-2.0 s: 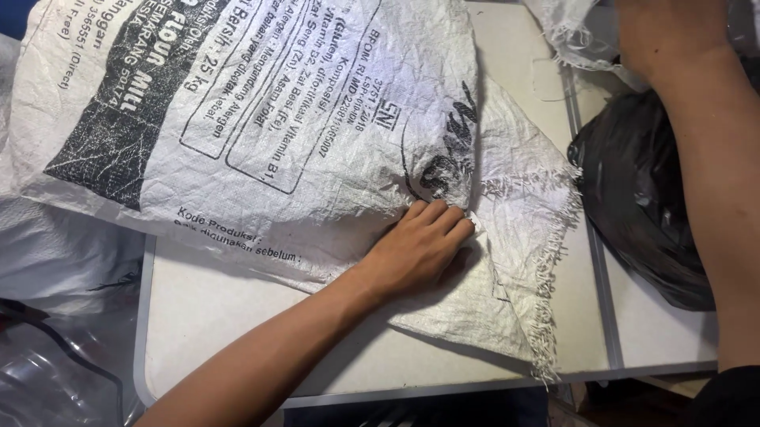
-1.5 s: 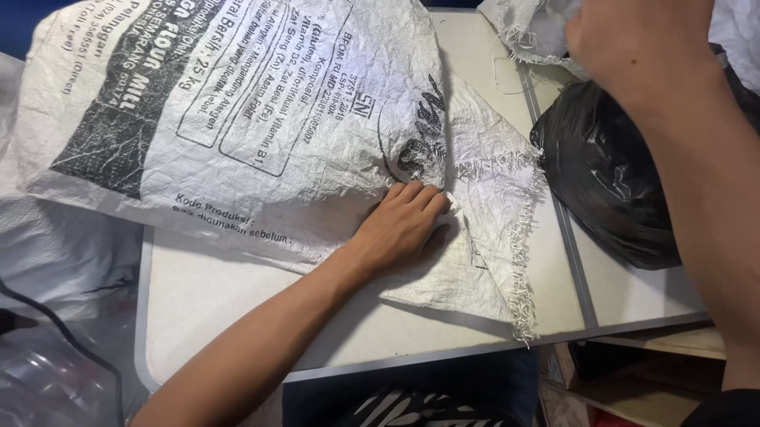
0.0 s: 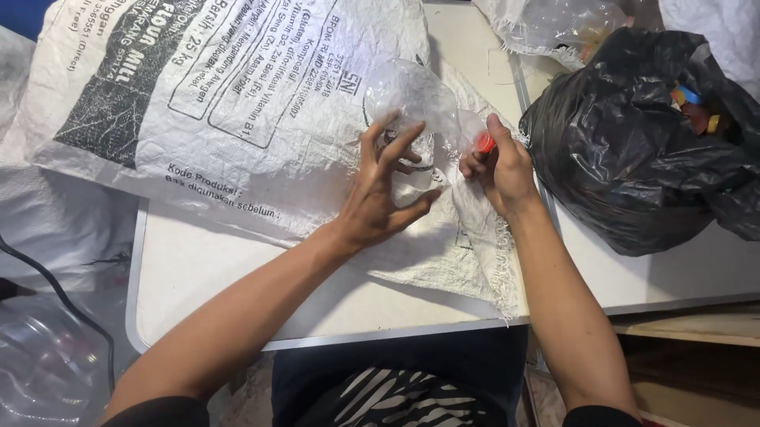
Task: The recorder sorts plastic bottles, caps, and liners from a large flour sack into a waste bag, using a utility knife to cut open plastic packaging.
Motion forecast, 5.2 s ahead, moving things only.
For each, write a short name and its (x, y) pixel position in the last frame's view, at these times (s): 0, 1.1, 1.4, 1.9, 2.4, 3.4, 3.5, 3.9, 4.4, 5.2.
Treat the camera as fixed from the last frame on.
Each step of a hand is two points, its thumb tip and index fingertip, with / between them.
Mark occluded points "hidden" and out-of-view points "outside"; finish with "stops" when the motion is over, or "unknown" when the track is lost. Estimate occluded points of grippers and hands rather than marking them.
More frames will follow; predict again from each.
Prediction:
clear plastic bottle with red neck ring: (416, 104) (406, 130) (397, 124) (402, 123) (400, 123) (400, 144) (401, 144) (407, 141) (411, 135) (571, 61)
red bottle cap: (483, 142) (475, 143) (467, 141) (477, 132) (475, 132) hidden hidden hidden hidden hidden
left hand: (437, 196)/(422, 130) (430, 191)/(430, 147) (425, 185)/(422, 140) (425, 185)/(424, 136) (424, 187)/(425, 137) (421, 188)/(421, 161) (421, 187)/(420, 160) (424, 187)/(425, 157) (425, 188)/(427, 151) (424, 195)/(430, 131)
right hand: (498, 116)/(483, 147) (486, 121)/(474, 154) (478, 129)/(468, 147) (488, 128)/(482, 120) (460, 149)/(458, 148) (429, 191)/(427, 184) (424, 186)/(419, 186) (478, 144)/(471, 139) (495, 145)/(484, 122) (660, 121)/(665, 123)

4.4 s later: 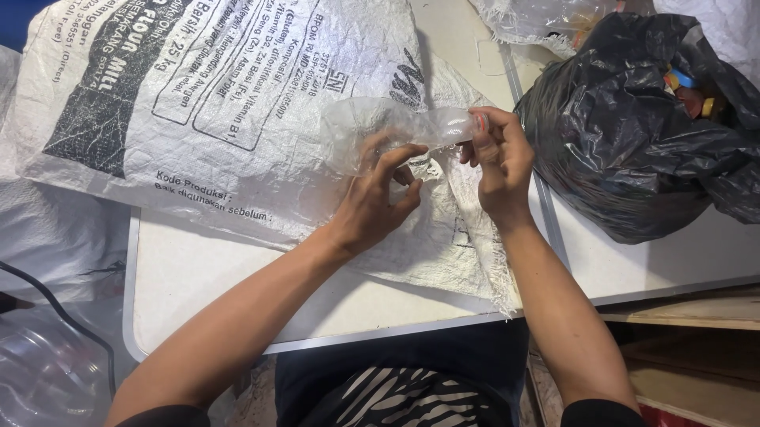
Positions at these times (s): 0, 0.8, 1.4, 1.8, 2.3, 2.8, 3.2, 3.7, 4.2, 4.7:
printed white flour sack: (254, 107) (254, 107) (254, 107) (254, 107) (254, 107) (251, 105) (251, 107) (251, 112) (237, 110) (244, 109)
clear plastic bottle with red neck ring: (401, 133) (556, 50) (646, 91) (635, 84) (625, 83) (629, 103) (589, 174) (456, 203) hidden hidden
red bottle cap: hidden hidden hidden hidden hidden hidden (426, 175) (447, 173) (470, 172) (494, 170)
left hand: (418, 185)/(418, 148) (418, 192)/(419, 127) (417, 193)/(413, 123) (417, 191)/(412, 123) (421, 209)/(430, 150) (425, 215)/(433, 183) (394, 206)/(404, 189) (412, 229)/(413, 209) (420, 222)/(417, 200) (437, 227)/(429, 198)
right hand: (484, 139)/(474, 116) (647, 107)/(653, 108) (738, 121)/(759, 124) (718, 127)/(727, 129) (706, 130)/(714, 128) (730, 139)/(735, 146) (713, 194)/(721, 194) (521, 179)/(523, 195) (427, 217)/(411, 202) (488, 180)/(486, 162)

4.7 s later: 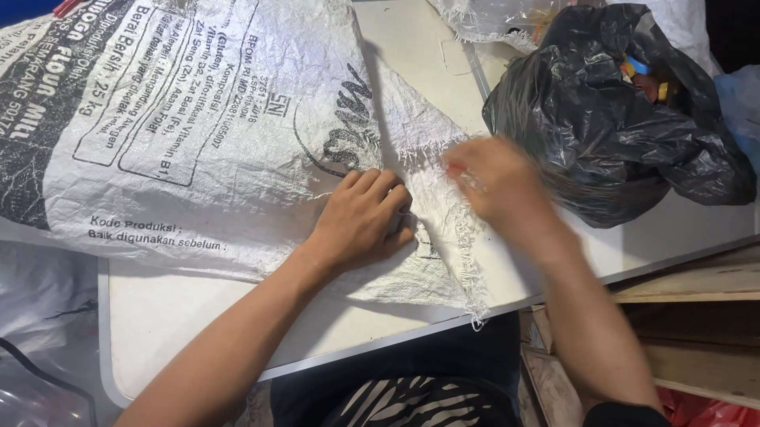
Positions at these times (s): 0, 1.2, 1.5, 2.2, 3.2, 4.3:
printed white flour sack: (197, 130) (204, 137) (208, 129) (212, 122) (206, 122) (190, 114)
clear capless plastic bottle: hidden outside outside outside (479, 33) (435, 162)
left hand: (409, 231)/(397, 202) (409, 269)/(404, 235) (386, 188)/(380, 180) (390, 180)/(381, 178) (391, 185)/(381, 180) (364, 177)/(354, 169)
right hand: (454, 178)/(450, 160) (377, 201)/(363, 181) (380, 149)/(383, 125) (550, 16)/outside (533, 45)/(569, 20) (472, 148)/(474, 141)

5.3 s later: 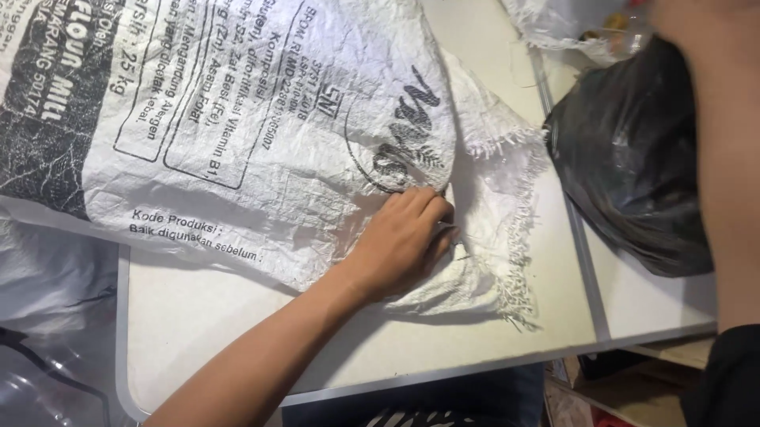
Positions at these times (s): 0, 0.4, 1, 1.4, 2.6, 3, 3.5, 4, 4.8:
clear plastic bottle with yellow neck ring: hidden hidden hidden (617, 38) (419, 204) (418, 201) (414, 199) (410, 196) (401, 188)
yellow bottle cap: hidden hidden hidden hidden (503, 206) (497, 207) (494, 205) (492, 207) (488, 195)
left hand: (455, 238)/(446, 220) (460, 231)/(450, 212) (459, 232)/(449, 213) (461, 236)/(424, 166) (422, 244)/(401, 176) (407, 227)/(409, 175) (454, 246)/(411, 166) (444, 226)/(412, 187) (429, 212)/(402, 175)

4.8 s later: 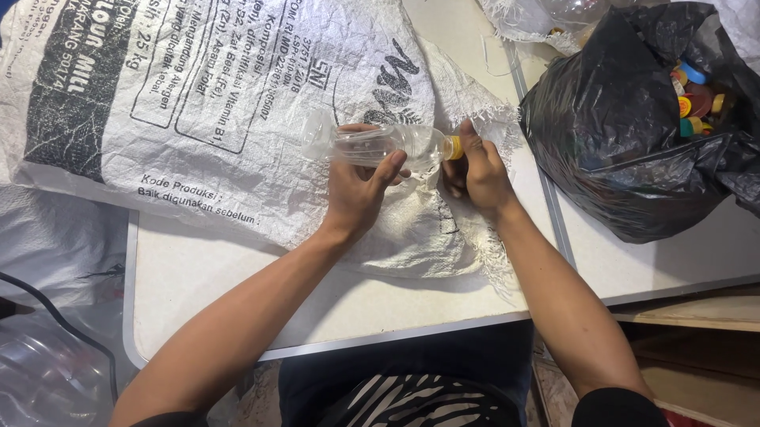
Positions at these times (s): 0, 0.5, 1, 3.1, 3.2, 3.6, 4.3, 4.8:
clear plastic bottle with yellow neck ring: (378, 142) (379, 142) (372, 141) (358, 142) (365, 137) (380, 145) (487, 152) (432, 153)
left hand: (399, 156)/(379, 132) (396, 152)/(378, 132) (390, 150)/(375, 131) (368, 147)/(367, 142) (374, 142)/(369, 133) (396, 157)/(382, 127) (391, 173)/(385, 170) (392, 185)/(388, 173)
right hand: (472, 126)/(453, 172) (466, 129)/(451, 168) (458, 137)/(442, 162) unknown

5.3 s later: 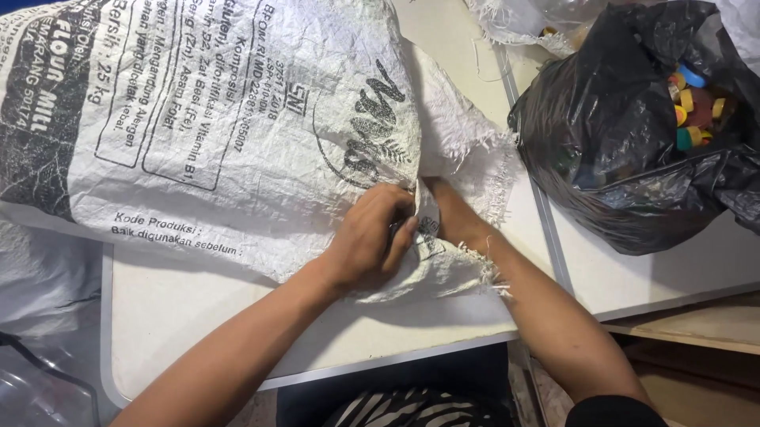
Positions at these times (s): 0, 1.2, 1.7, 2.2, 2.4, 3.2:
printed white flour sack: (221, 133) (230, 116) (223, 119) (213, 119) (218, 117) (207, 124)
crumpled clear plastic bottle: hidden outside outside outside outside (453, 193)
left hand: (411, 222)/(408, 207) (425, 215)/(415, 201) (421, 205)/(411, 193) (418, 209)/(408, 192) (421, 206)/(413, 182) (406, 220)/(396, 208)
right hand: (411, 210)/(405, 185) (690, 18)/outside (681, 11)/(687, 8) unknown

